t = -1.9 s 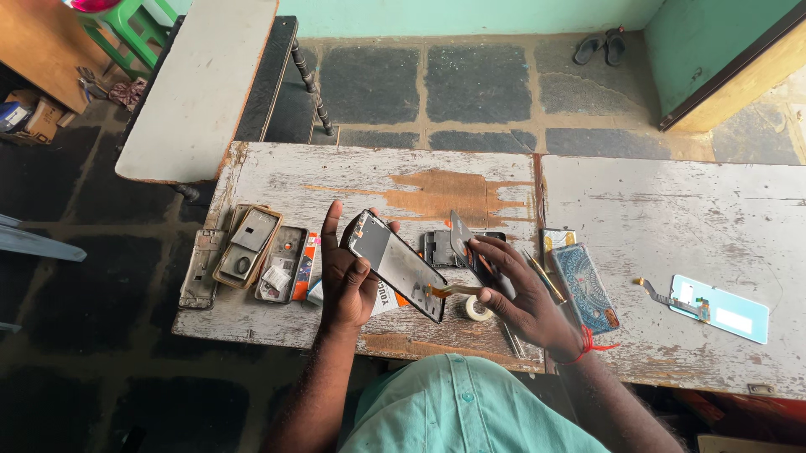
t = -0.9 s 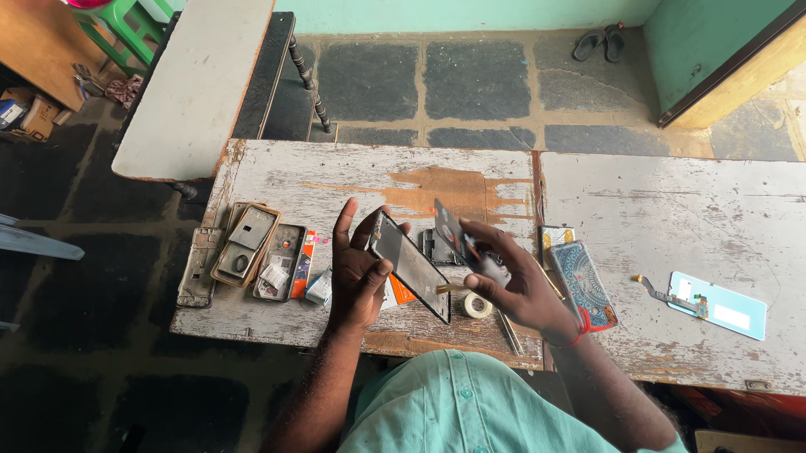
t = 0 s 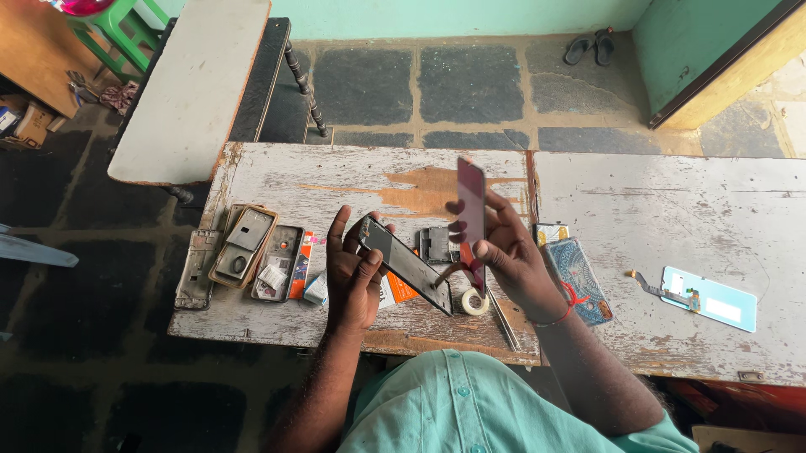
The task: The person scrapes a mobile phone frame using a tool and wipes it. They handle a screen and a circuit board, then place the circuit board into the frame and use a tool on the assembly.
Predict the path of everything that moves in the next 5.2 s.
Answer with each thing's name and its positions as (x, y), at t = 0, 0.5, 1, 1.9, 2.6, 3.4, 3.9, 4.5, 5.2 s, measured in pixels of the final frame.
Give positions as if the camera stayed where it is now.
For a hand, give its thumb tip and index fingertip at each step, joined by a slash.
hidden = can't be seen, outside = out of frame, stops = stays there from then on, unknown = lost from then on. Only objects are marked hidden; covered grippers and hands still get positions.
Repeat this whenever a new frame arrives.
replacement screen with printed film: (471, 220) (430, 245) (420, 258) (414, 260) (411, 262) (407, 263) (403, 259) stops
left hand: (377, 256)/(346, 209) (383, 261)/(351, 210) (383, 266)/(344, 210) (383, 265)/(346, 212) (382, 265)/(346, 213) (378, 263)/(342, 212) (371, 259)/(333, 210) (365, 259)/(328, 212) (365, 260)/(327, 213)
right hand: (478, 249)/(474, 190) (440, 286)/(438, 216) (433, 297)/(428, 224) (423, 300)/(418, 224) (424, 302)/(416, 227) stops

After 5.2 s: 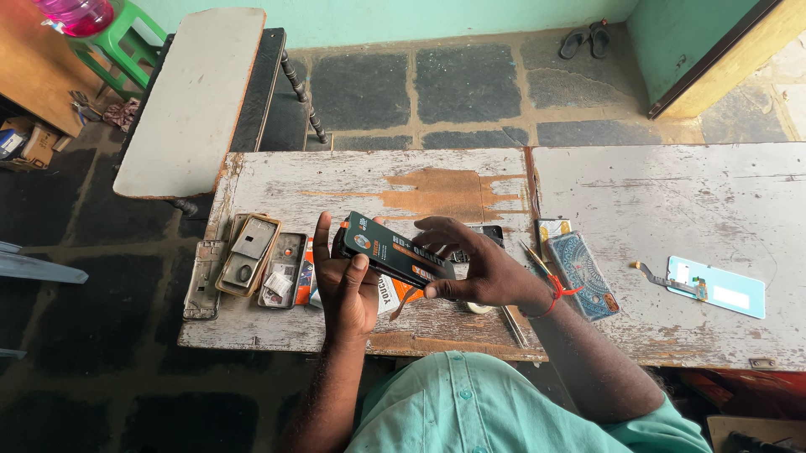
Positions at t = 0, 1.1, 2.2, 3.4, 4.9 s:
phone frame with exposed circuitry: (390, 268) (377, 262) (387, 269) (412, 276) (398, 256)
replacement screen with printed film: (398, 253) (379, 257) (390, 261) (416, 269) hidden
left hand: (365, 259)/(326, 216) (315, 247)/(335, 212) (343, 260)/(316, 207) (393, 285)/(339, 208) (350, 285)/(363, 261)
right hand: (430, 298)/(420, 226) (455, 286)/(457, 258) (451, 317)/(441, 260) (423, 316)/(413, 260) (465, 255)/(456, 243)

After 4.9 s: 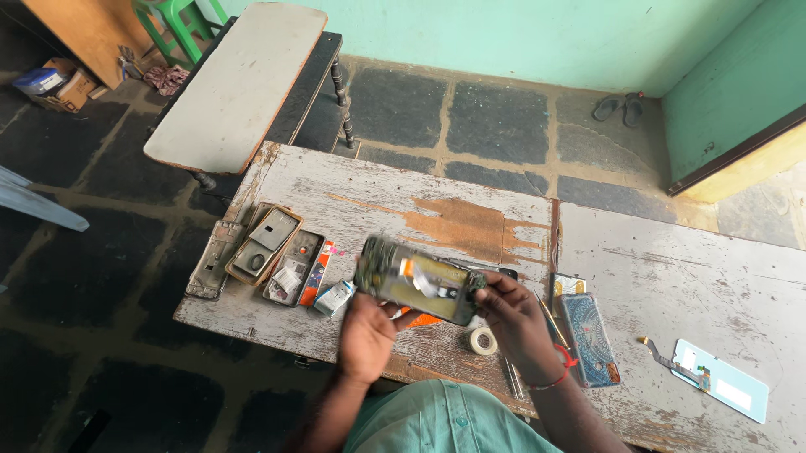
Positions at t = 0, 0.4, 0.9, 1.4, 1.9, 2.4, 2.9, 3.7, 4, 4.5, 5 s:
phone frame with exposed circuitry: (418, 281) (434, 318) (451, 333) (456, 335) (459, 333) (466, 331) (465, 334) (465, 334) (465, 337) (464, 338) (457, 346)
left hand: (369, 301)/(385, 279) (392, 316)/(395, 302) (448, 318)/(449, 299) (454, 324)/(458, 303) (450, 325)/(457, 302) (457, 329)/(462, 304) (456, 327)/(459, 303) (454, 327)/(458, 301) (456, 326)/(459, 298) (461, 324)/(462, 297) (451, 324)/(473, 287)
right hand: (483, 294)/(475, 279) (487, 299)/(486, 273) (495, 296)/(494, 274) (500, 305)/(501, 286) (495, 310)/(496, 288) (496, 307)/(501, 292) (498, 307)/(504, 285) (501, 307)/(505, 299) (499, 305)/(504, 298) (502, 304)/(505, 296) (492, 300)/(490, 292)

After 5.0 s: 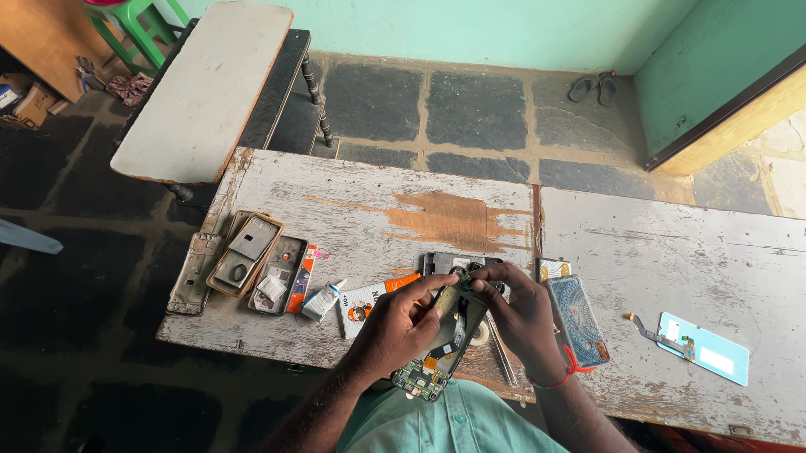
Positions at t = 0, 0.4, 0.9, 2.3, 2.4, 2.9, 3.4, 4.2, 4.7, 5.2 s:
phone frame with exposed circuitry: (443, 336) (439, 332) (438, 329) (434, 325) (436, 326) (438, 330) (442, 328) (443, 329) (445, 332) (367, 318)
left hand: (436, 314)/(455, 276) (433, 307)/(445, 280) (430, 306)/(443, 279) (426, 310)/(437, 274) (427, 313)/(439, 278) (432, 318)/(441, 291) (428, 323)/(443, 298) (429, 320)/(441, 294) (437, 325)/(452, 298) (359, 299)/(371, 283)
right hand: (475, 287)/(473, 279) (470, 284)/(469, 278) (467, 282)/(466, 277) (474, 300)/(474, 271) (467, 305)/(470, 272) (466, 305)/(465, 283) (471, 309)/(470, 294) (474, 316)/(476, 279) (467, 316)/(475, 285) (431, 308)/(427, 288)

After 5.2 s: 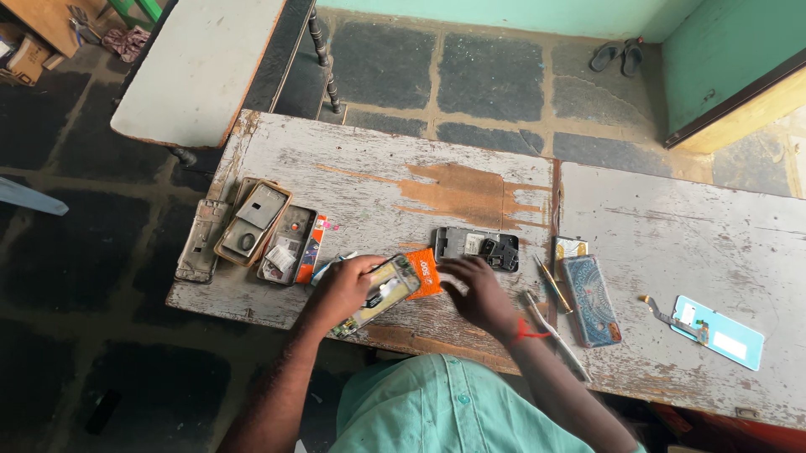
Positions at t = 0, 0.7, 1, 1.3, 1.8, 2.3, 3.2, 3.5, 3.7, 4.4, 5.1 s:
phone frame with exposed circuitry: (375, 294) (401, 319) (412, 325) (411, 317) (405, 311) (410, 308) (414, 309) (410, 306) (408, 308) (404, 325) (406, 326)
small black circuit board piece: (499, 255) (499, 255) (499, 255) (499, 255) (499, 255) (501, 258) (494, 263) (493, 261) (493, 276) (466, 308) (465, 339)
orange and white flat box: (401, 282) (404, 320) stops
left hand: (368, 275)/(381, 259) (405, 300)/(418, 275) (379, 290)/(375, 260) (378, 363)/(365, 290) (383, 349)/(370, 288) (445, 338)/(444, 300) (446, 324)/(447, 297) (438, 300)/(444, 296) (428, 294)/(444, 295) (439, 305)/(439, 297) (425, 295)/(446, 301)
right hand: (441, 286)/(437, 266) (450, 314)/(444, 316) (459, 317)/(453, 316) (461, 310)/(455, 308) (490, 288)/(489, 279) (499, 269)/(504, 258) (512, 277)/(501, 269) (510, 278)/(502, 268) (514, 279)/(500, 277) (481, 326)/(487, 307) (465, 359)/(469, 345)

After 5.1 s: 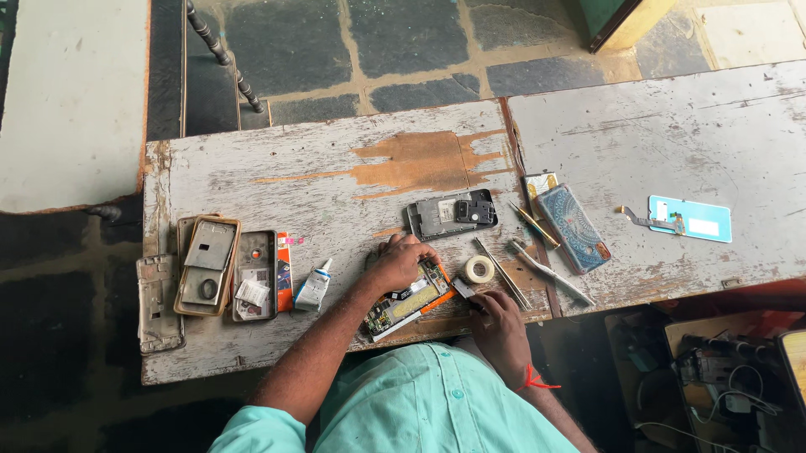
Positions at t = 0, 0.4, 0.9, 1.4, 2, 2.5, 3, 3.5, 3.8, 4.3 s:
small black circuit board piece: (467, 293) (466, 294) (438, 280) (436, 279) (437, 278) (436, 278) (435, 277) (461, 276) (466, 278) (437, 279)
left hand: (413, 266)/(435, 264) (424, 262)/(437, 264) (423, 262)/(439, 262) (420, 259)/(438, 261) (425, 260)/(429, 255) (423, 266)/(425, 260) (423, 266)/(422, 259) (427, 289)/(431, 267) (424, 284)/(433, 267) (414, 259)/(434, 263)
right hand: (472, 312)/(472, 297) (468, 310)/(473, 297) (441, 302)/(442, 278) (438, 298)/(435, 275) (439, 296)/(437, 274) (439, 295)/(437, 275) (437, 295)/(435, 274) (459, 292)/(464, 269) (463, 293)/(465, 272) (443, 301)/(441, 279)

